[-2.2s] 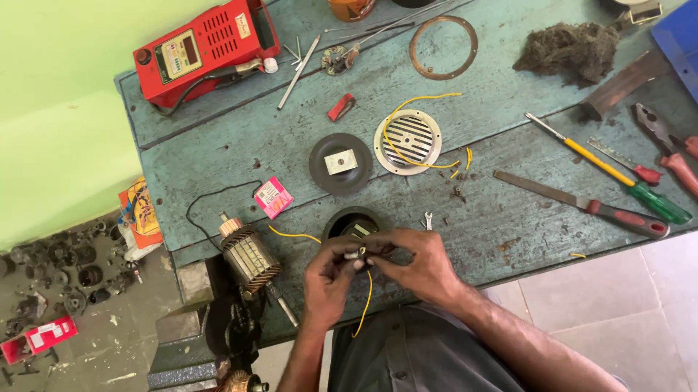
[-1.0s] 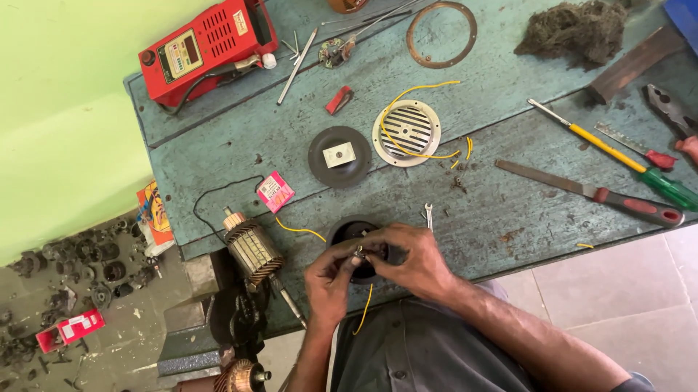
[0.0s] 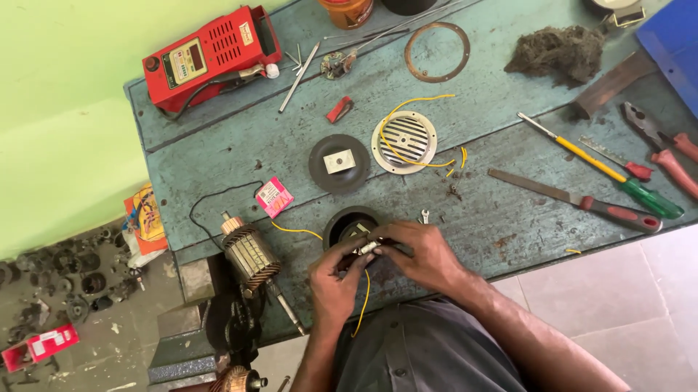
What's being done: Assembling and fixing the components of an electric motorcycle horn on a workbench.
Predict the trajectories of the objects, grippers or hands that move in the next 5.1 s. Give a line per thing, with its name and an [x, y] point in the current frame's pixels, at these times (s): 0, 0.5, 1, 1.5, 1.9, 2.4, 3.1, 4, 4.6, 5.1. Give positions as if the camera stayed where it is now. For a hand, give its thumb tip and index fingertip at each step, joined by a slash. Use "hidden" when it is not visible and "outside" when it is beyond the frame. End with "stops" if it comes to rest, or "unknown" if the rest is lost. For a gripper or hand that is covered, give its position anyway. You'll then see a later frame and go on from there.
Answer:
small metal contact breaker assembly: [368, 247] [372, 254] [373, 253] [369, 246] [370, 247] [372, 250] [373, 257] [365, 258] [366, 231] [366, 231]
left hand: [368, 257]/[363, 238] [368, 259]/[367, 247] [369, 259]/[364, 248] [363, 255]/[358, 239] [364, 251]/[362, 233] [365, 255]/[363, 244] [376, 266]/[371, 240] [363, 269]/[344, 238] [320, 265]/[310, 254] [343, 240]/[334, 220]
right hand: [381, 251]/[373, 232] [383, 255]/[373, 242] [382, 254]/[374, 242] [382, 255]/[371, 234] [376, 256]/[375, 237] [381, 259]/[382, 245] [387, 263]/[385, 253] [422, 246]/[414, 234] [404, 228]/[400, 218] [392, 240]/[391, 224]

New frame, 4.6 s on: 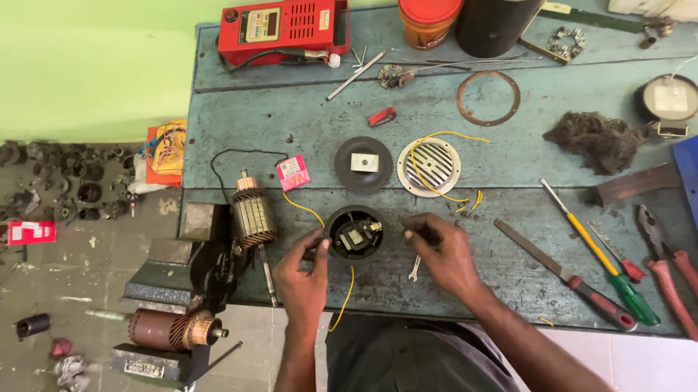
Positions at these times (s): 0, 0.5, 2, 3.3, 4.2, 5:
black round horn housing with yellow wires: [356, 232] [368, 233] [356, 238] [365, 246] [373, 248] [371, 249]
small metal contact breaker assembly: [372, 228] [372, 228] [367, 252] [370, 256] [372, 260] [366, 261]
left hand: [322, 241]/[316, 228] [349, 227]/[347, 206] [362, 263]/[363, 246] [338, 251]/[332, 235] stops
right hand: [407, 236]/[406, 226] [392, 244]/[395, 229] [383, 262]/[385, 241] [388, 250]/[387, 230] [378, 269]/[376, 254] [389, 273]/[373, 255]

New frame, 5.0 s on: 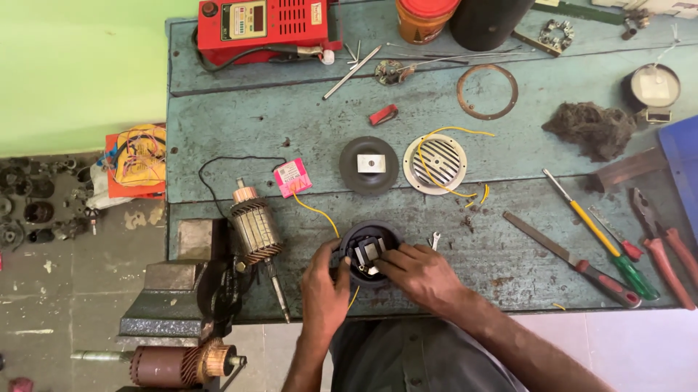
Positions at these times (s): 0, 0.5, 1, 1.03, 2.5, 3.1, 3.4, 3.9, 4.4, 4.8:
black round horn housing with yellow wires: [370, 254] [372, 249] [373, 249] [373, 249] [367, 254] [357, 250] [367, 250] [368, 254] [366, 254] [376, 282]
small metal contact breaker assembly: [372, 269] [375, 263] [379, 262] [379, 262] [372, 269] [362, 266] [362, 266] [364, 271] [364, 270] [371, 298]
left hand: [346, 258]/[338, 241] [372, 276]/[366, 253] [370, 272]/[376, 258] [368, 271]/[374, 259] [365, 280]/[369, 266] [355, 272]/[355, 262] [356, 274]/[355, 262] [360, 281]/[361, 267] [357, 282]/[360, 268] [364, 310]/[364, 295]
right hand: [396, 278]/[378, 261] [389, 270]/[389, 251] [396, 255]/[394, 248] [395, 255]/[394, 248] [383, 248]/[386, 245] [390, 264]/[380, 240] [397, 263]/[386, 254] [398, 267]/[391, 261] [402, 271]/[399, 267] [407, 296]/[400, 286]

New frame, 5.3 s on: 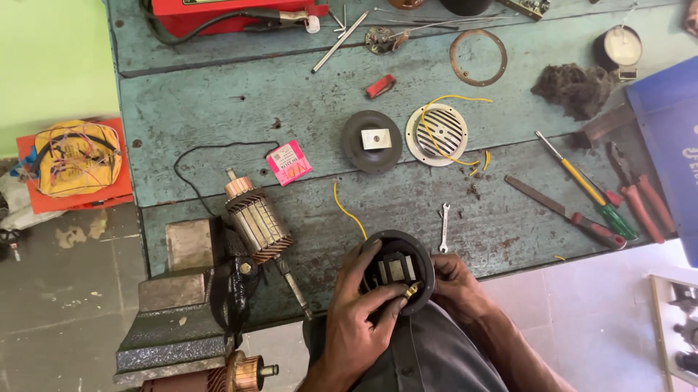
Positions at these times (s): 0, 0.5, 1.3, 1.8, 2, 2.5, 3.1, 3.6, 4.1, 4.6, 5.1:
black round horn housing with yellow wires: [397, 272] [394, 269] [392, 261] [390, 263] [391, 263] [392, 263] [391, 248] [387, 243] [387, 241] [380, 236] [374, 240]
small metal contact breaker assembly: [410, 291] [410, 285] [403, 281] [403, 283] [404, 283] [406, 276] hidden hidden hidden hidden hidden
left hand: [402, 305]/[404, 288] [403, 299]/[401, 282] [396, 293]/[395, 278] [396, 294]/[394, 277] [397, 294]/[396, 278] [396, 292]/[405, 272] [395, 276]/[385, 255] [393, 265]/[385, 248] [395, 260]/[388, 244] [390, 250]/[382, 234] [401, 265]/[378, 233]
right hand: [423, 281]/[412, 275] [425, 274]/[418, 272] [428, 279]/[411, 273] [427, 281]/[412, 274] [428, 281]/[413, 274] [428, 278]/[414, 272] [417, 271]/[410, 263] [406, 256]/[403, 257] [407, 248]/[404, 260] [400, 233]/[398, 253] [395, 239]/[394, 264]

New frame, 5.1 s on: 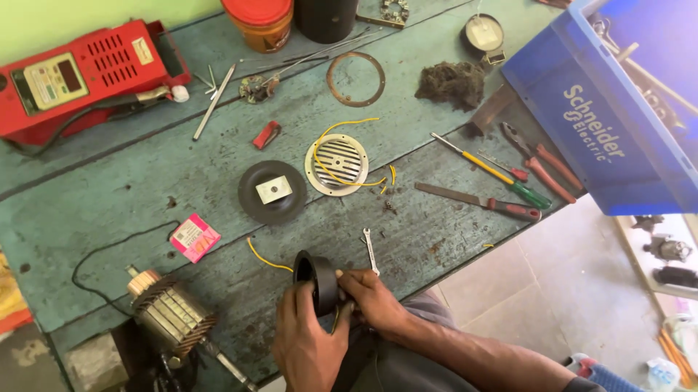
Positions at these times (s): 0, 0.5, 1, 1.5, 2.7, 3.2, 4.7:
black round horn housing with yellow wires: [316, 283] [326, 290] [327, 290] [321, 296] [330, 301] [333, 303] [358, 282]
green-handled screwdriver with yellow shaft: [494, 173] [494, 173] [489, 150] [526, 192] [469, 286] [481, 293] [478, 269]
left hand: [346, 302]/[314, 279] [340, 299]/[313, 289] [343, 298]/[321, 295] [335, 302]/[313, 293] [347, 309]/[323, 295] [350, 311]/[325, 296] [374, 295]/[352, 275]
right hand: [340, 273]/[346, 298] [408, 223]/[408, 218] [502, 163]/[503, 154] [499, 193]/[486, 194] [427, 293]/[418, 275] [434, 294]/[443, 294] [432, 280]/[428, 246]

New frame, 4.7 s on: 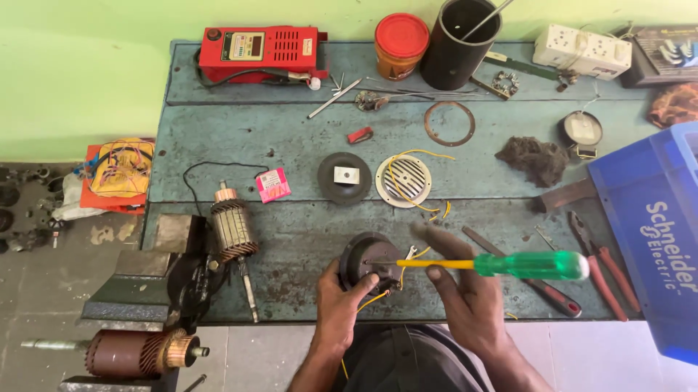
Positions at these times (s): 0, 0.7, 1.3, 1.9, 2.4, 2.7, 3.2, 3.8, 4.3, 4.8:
black round horn housing with yellow wires: [370, 262] [380, 263] [385, 261] [379, 253] [350, 255] [350, 257] [350, 258] [346, 262] [360, 255] [344, 250]
small metal contact breaker assembly: hidden hidden hidden hidden [338, 261] [338, 263] [335, 260] [334, 265] [345, 254] [326, 246]
green-handled screwdriver with yellow shaft: [464, 265] [471, 269] [472, 279] [525, 285] [484, 280] [458, 272] [507, 264] [554, 260] [544, 253] [531, 246]
left hand: [377, 276]/[368, 255] [387, 276]/[380, 252] [392, 276]/[384, 254] [380, 274]/[371, 248] [332, 280]/[352, 265] [313, 273]/[302, 253] [335, 253]/[330, 242] [333, 256]/[325, 241] [347, 263]/[329, 252] [332, 254]/[319, 242]
right hand: [426, 269]/[433, 239] [432, 267]/[438, 241] [439, 280]/[442, 257] [484, 277]/[480, 262] [469, 278]/[462, 270] [444, 272]/[438, 262] [493, 259]/[500, 251] [536, 251]/[545, 247] [529, 245]/[536, 230] [360, 237]/[361, 221]

